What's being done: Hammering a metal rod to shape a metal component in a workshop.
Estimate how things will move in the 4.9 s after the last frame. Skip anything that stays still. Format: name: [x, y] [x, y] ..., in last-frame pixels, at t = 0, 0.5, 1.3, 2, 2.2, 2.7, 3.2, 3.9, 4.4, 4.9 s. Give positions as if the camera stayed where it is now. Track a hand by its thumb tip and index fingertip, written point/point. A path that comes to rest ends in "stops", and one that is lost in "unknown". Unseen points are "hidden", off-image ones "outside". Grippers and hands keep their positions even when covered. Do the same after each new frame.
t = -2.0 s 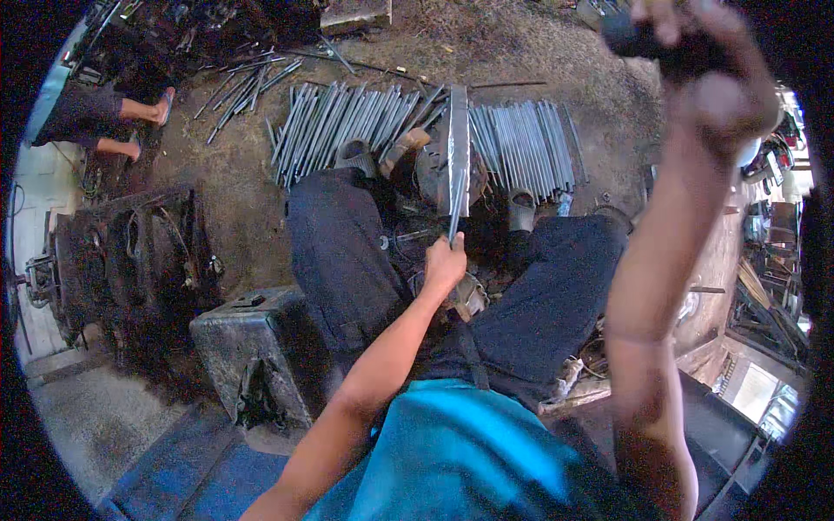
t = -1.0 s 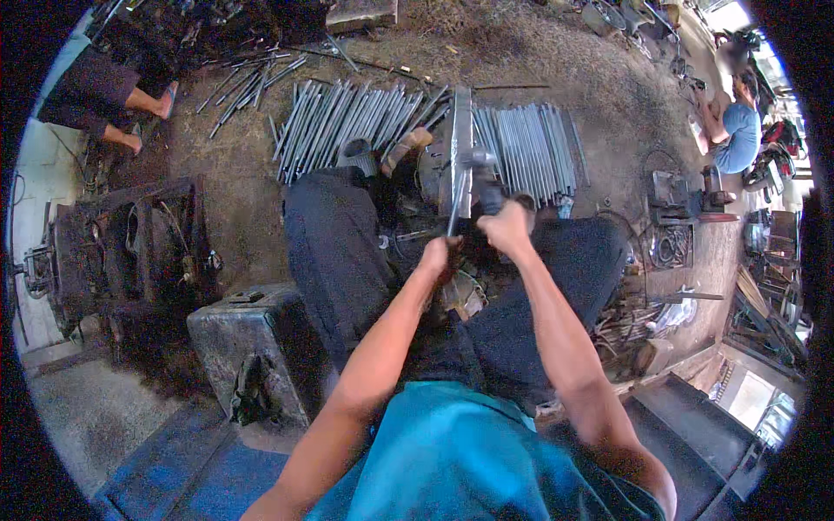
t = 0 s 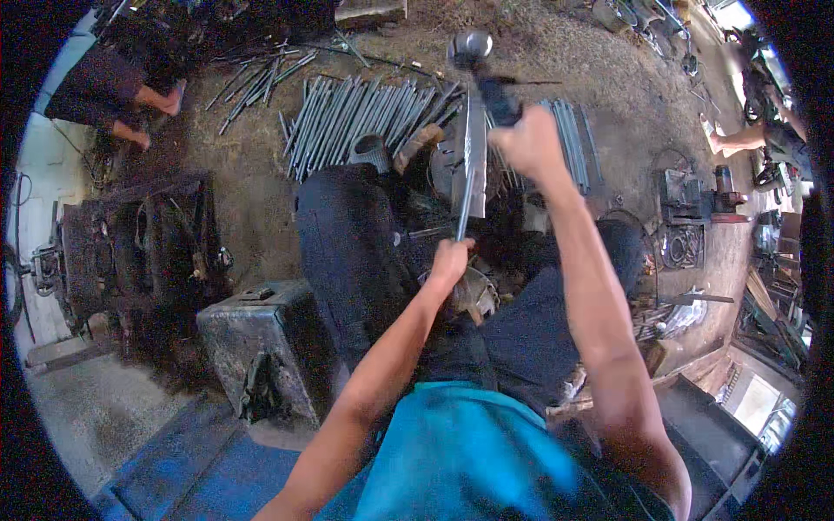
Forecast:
ball-peen hammer with black wrapped handle: [487, 81] [528, 156] [511, 161] [501, 162] [556, 88] [520, 168] [695, 138] [701, 141] [599, 144] [517, 171]
left hand: [470, 237]/[464, 247] [473, 234]/[469, 248] [470, 235]/[459, 250] [472, 231]/[465, 246] [474, 234]/[467, 245] [475, 230]/[466, 245] [459, 227]/[456, 254] [462, 222]/[464, 249] stops
right hand: [494, 129]/[507, 129] [515, 192]/[528, 179] [507, 200]/[516, 195] [499, 203]/[506, 203] [538, 141]/[546, 139] [524, 207]/[529, 210] [599, 141]/[614, 126] [608, 138]/[619, 122] [574, 173]/[577, 166] [514, 203]/[523, 193]

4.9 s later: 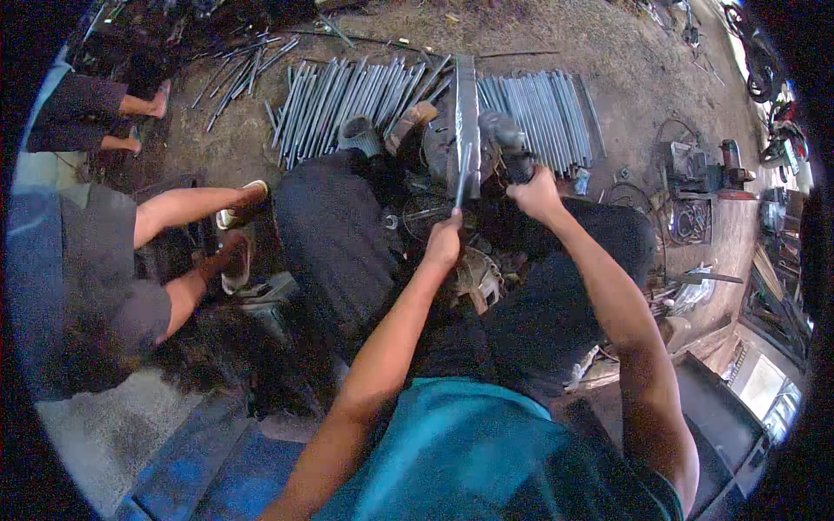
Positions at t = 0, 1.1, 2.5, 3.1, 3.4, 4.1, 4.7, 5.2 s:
ball-peen hammer with black wrapped handle: [512, 150] [686, 51] [670, 43] [552, 50] [632, 78] [644, 86] [692, 60] [676, 54]
right hand: [511, 184]/[520, 173] [646, 82]/[647, 56] [634, 72]/[634, 75] [552, 116]/[557, 105] [553, 108]/[564, 98] [569, 116]/[569, 88] [627, 61]/[618, 74] [624, 73]/[626, 59]

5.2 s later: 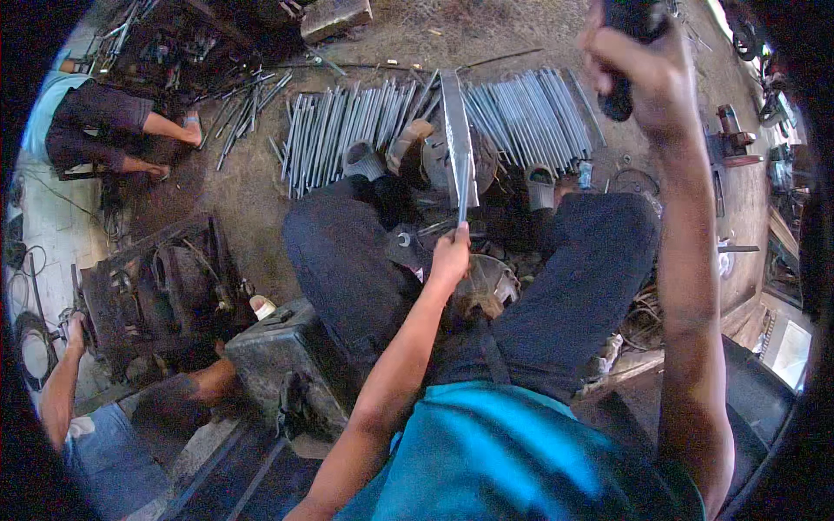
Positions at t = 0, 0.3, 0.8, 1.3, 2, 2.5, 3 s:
ball-peen hammer with black wrapped handle: [631, 26] [500, 169] [626, 30] [577, 37] [594, 36] [492, 90] [506, 160]
right hand: [583, 59]/[582, 44] [511, 185]/[519, 169] [554, 48]/[562, 53] [547, 73]/[555, 75] [550, 48]/[560, 55] [522, 136]/[530, 120] [519, 173]/[528, 158]

